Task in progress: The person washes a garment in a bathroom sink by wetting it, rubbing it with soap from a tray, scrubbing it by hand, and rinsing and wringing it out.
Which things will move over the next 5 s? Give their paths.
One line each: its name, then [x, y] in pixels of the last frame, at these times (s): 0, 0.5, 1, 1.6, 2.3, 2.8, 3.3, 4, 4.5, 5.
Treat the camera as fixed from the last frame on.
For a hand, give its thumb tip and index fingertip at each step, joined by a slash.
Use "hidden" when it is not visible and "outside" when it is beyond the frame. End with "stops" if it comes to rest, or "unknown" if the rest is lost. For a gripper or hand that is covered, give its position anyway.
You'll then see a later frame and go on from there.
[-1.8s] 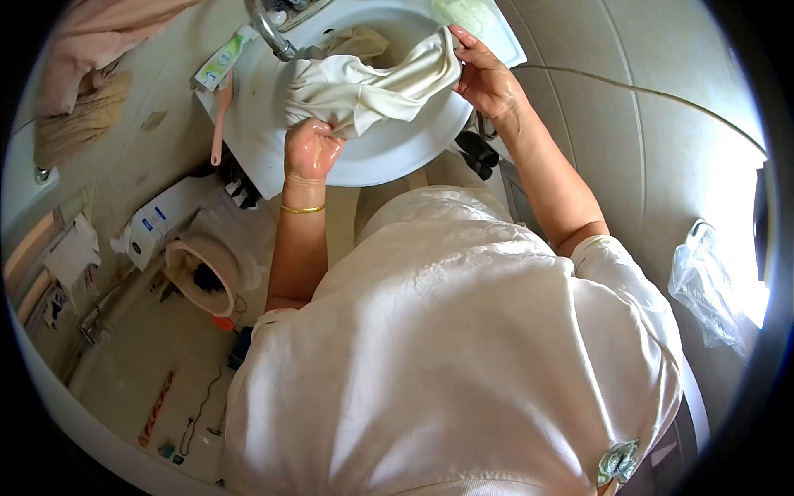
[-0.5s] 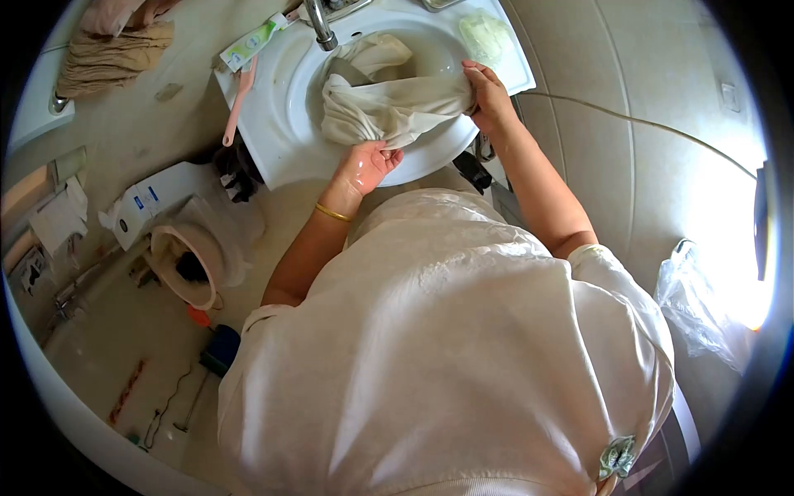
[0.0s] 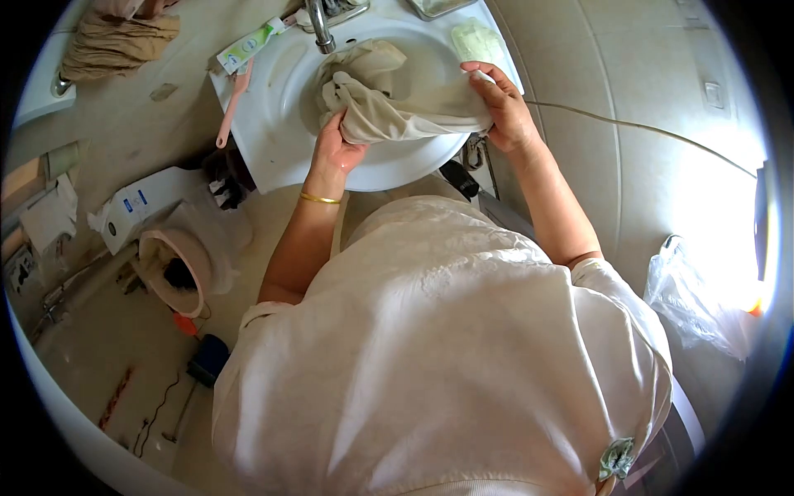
white collared shirt: [385, 102] [368, 96] [397, 99] [445, 90] [374, 83] [351, 98] [355, 91] [378, 79] [380, 85] [347, 129]
left hand: [341, 105]/[354, 100] [428, 134]/[431, 127] [339, 108]/[338, 109] [320, 105]/[324, 104] [195, 83]/[214, 70] [225, 62]/[257, 51] [249, 48]/[258, 44] [313, 69]/[309, 55] [352, 118]/[356, 112] [284, 121]/[308, 107]
right hand: [477, 75]/[466, 67] [425, 133]/[426, 114] [483, 118]/[469, 102] [560, 72]/[543, 63] [526, 60]/[509, 59] [422, 91]/[422, 66] [402, 57]/[393, 63] [426, 30]/[409, 35] [401, 36]/[379, 45] [385, 125]/[376, 105]

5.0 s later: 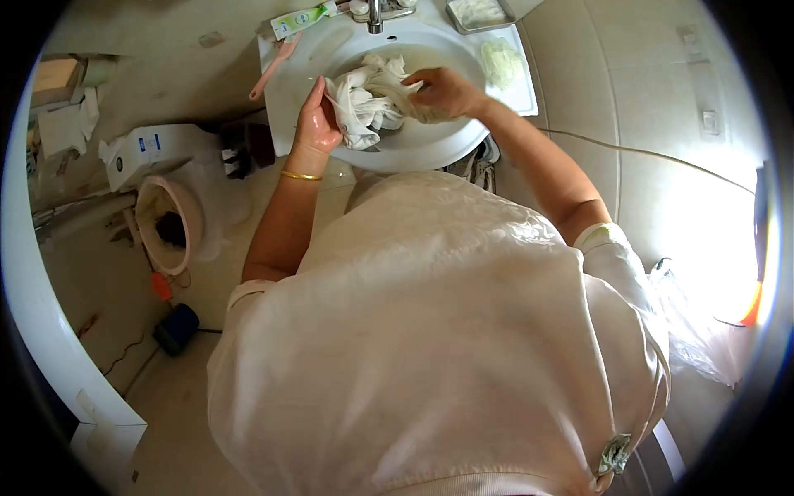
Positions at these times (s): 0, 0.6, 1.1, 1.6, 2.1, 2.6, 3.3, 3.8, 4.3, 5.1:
white collared shirt: [376, 99] [394, 91] [407, 68] [410, 52] [444, 62] [481, 80] [458, 66] [470, 51] [413, 49] [452, 38]
left hand: [323, 78]/[347, 72] [314, 101]/[317, 83] [288, 69]/[295, 58] [386, 29]/[390, 16] [355, 26]/[361, 13] [428, 76]/[428, 49] [355, 42]/[351, 38] [399, 92]/[397, 85] [289, 25]/outside outside
right hand: [409, 103]/[405, 86] [446, 53]/[446, 62] [516, 34]/[509, 41] [412, 97]/[422, 68] [508, 28]/[494, 26] [560, 59]/[522, 41] [563, 30]/[538, 22] outside outside/[510, 5] unknown

